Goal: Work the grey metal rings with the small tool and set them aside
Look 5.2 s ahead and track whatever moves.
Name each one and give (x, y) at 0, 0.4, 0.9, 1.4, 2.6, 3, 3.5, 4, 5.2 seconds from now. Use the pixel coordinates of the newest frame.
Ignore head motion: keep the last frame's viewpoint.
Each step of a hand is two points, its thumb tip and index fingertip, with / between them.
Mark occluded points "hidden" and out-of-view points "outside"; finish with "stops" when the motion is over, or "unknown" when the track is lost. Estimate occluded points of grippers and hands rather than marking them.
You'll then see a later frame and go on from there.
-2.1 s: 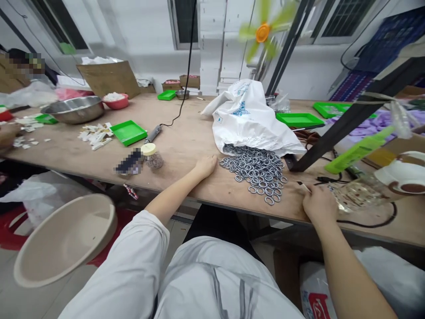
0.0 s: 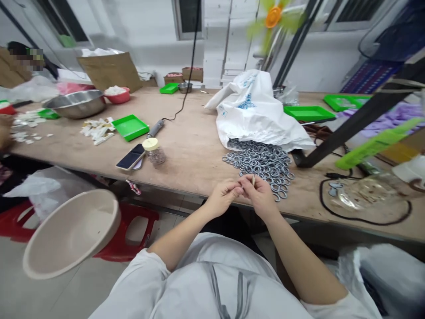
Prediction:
small cream-handled knife: (253, 181) (255, 175) (243, 181) (250, 172) (247, 185) (237, 191) (238, 159) (242, 158) (237, 193)
grey metal ring: (240, 183) (234, 179) (235, 178) (242, 189) (212, 170) stops
grey metal ring: hidden hidden hidden hidden (235, 182) (232, 186) (222, 177) (219, 175) (217, 176)
grey metal ring: hidden hidden hidden hidden hidden hidden hidden (235, 161) (233, 187)
left hand: (245, 188)/(245, 196) (238, 182)/(240, 183) (237, 182)/(239, 185) (241, 192)/(243, 197) (236, 179)/(234, 190) (232, 181)/(230, 193) (224, 177)/(224, 181) (221, 170)/(224, 169) (237, 185)/(230, 193)
right hand: (241, 178)/(241, 184) (253, 177)/(248, 182) (245, 182)/(241, 184) (248, 175)/(247, 182) (234, 181)/(233, 177) (240, 190)/(235, 198) (231, 163)/(236, 157) (231, 156)/(231, 162) (237, 194)/(238, 204)

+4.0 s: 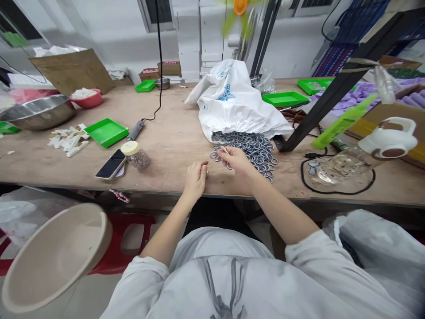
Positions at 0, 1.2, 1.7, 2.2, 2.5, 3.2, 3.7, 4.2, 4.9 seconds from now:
small cream-handled knife: (225, 151) (223, 186) (230, 166) (232, 166) (232, 175) (233, 166) (234, 168) (234, 169) (238, 170)
grey metal ring: (206, 171) (190, 176) stops
grey metal ring: (218, 154) (218, 181) (207, 170) (205, 171) stops
left hand: (206, 165)/(210, 164) (220, 178)/(216, 187) (207, 170)/(209, 170) (218, 167)/(221, 171) (224, 172)/(224, 178) (222, 173)/(220, 180) stops
right hand: (214, 150)/(216, 156) (221, 188)/(225, 197) (227, 169)/(232, 167) (225, 167)/(225, 171) (222, 177)/(218, 171) (229, 165)/(237, 176) (227, 167)/(235, 176) stops

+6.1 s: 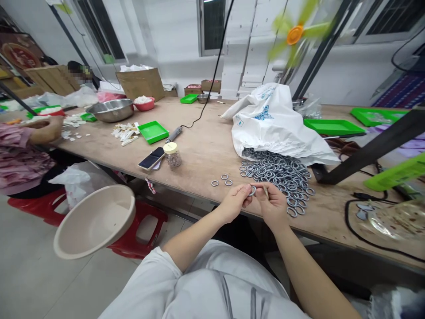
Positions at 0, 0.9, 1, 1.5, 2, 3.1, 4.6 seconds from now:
small cream-handled knife: (266, 191) (263, 182) (263, 182) (265, 188) (250, 194) (257, 185) (256, 171)
grey metal ring: hidden hidden hidden hidden hidden (251, 183) (234, 181)
left hand: (254, 184)/(253, 194) (258, 189)/(247, 201) (258, 190)/(248, 203) (255, 189)/(246, 202) (253, 190)/(244, 200) (248, 182)/(245, 194) (234, 180)/(236, 185)

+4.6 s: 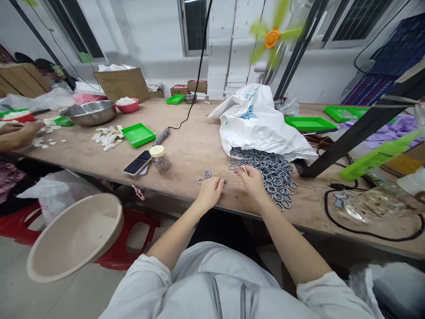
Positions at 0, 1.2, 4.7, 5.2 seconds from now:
small cream-handled knife: (244, 170) (235, 163) (277, 181) (277, 181)
grey metal ring: (224, 182) (212, 178) stops
left hand: (224, 180)/(226, 186) (245, 186)/(244, 174) unknown
right hand: (235, 167)/(234, 173) (236, 165)/(237, 165) (268, 178)/(272, 180) (268, 180)/(271, 180)

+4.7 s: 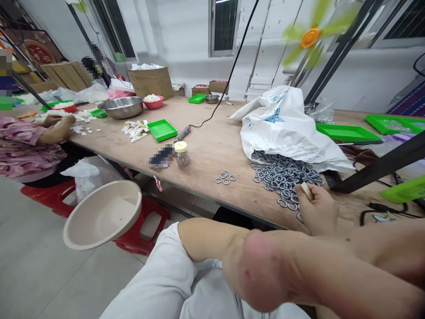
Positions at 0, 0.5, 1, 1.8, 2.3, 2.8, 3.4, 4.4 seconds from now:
small cream-handled knife: (306, 190) (306, 190) (294, 195) (271, 205) (267, 204) (267, 203) (267, 203) (253, 196)
grey metal ring: hidden hidden hidden (256, 207) (257, 200) (258, 203) (256, 202) (249, 191)

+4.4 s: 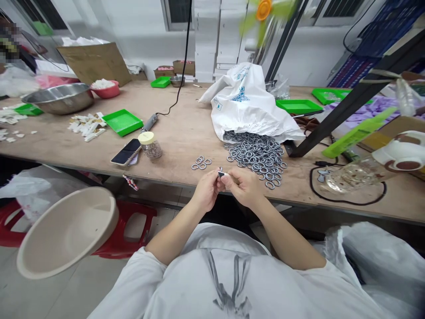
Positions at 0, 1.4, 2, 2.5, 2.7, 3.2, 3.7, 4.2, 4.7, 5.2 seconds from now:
small cream-handled knife: (224, 175) (232, 170) (236, 169) (226, 173) (225, 174) (228, 169) (230, 151) (231, 152) (228, 170) (232, 165)
grey metal ring: (220, 171) (225, 167) (229, 168) (222, 169) (223, 169) (221, 176) (213, 163) (211, 163) stops
grey metal ring: hidden hidden hidden hidden hidden hidden hidden (223, 154) (221, 166) (226, 166)
left hand: (224, 168)/(217, 180) (224, 162)/(226, 173) (231, 169)/(230, 178) (223, 167)/(220, 176) (225, 168)/(220, 176) (226, 169)/(221, 179) (213, 162)/(216, 163) (215, 157)/(218, 159) (221, 162)/(222, 170) (228, 164)/(227, 172)
right hand: (223, 177)/(227, 185) (223, 172)/(225, 173) (226, 171)/(226, 168) (225, 175)/(226, 182) (224, 175)/(232, 183) (219, 172)/(219, 171) (229, 153)/(231, 151) (223, 152)/(224, 157) (221, 171)/(222, 168) (224, 166)/(221, 164)

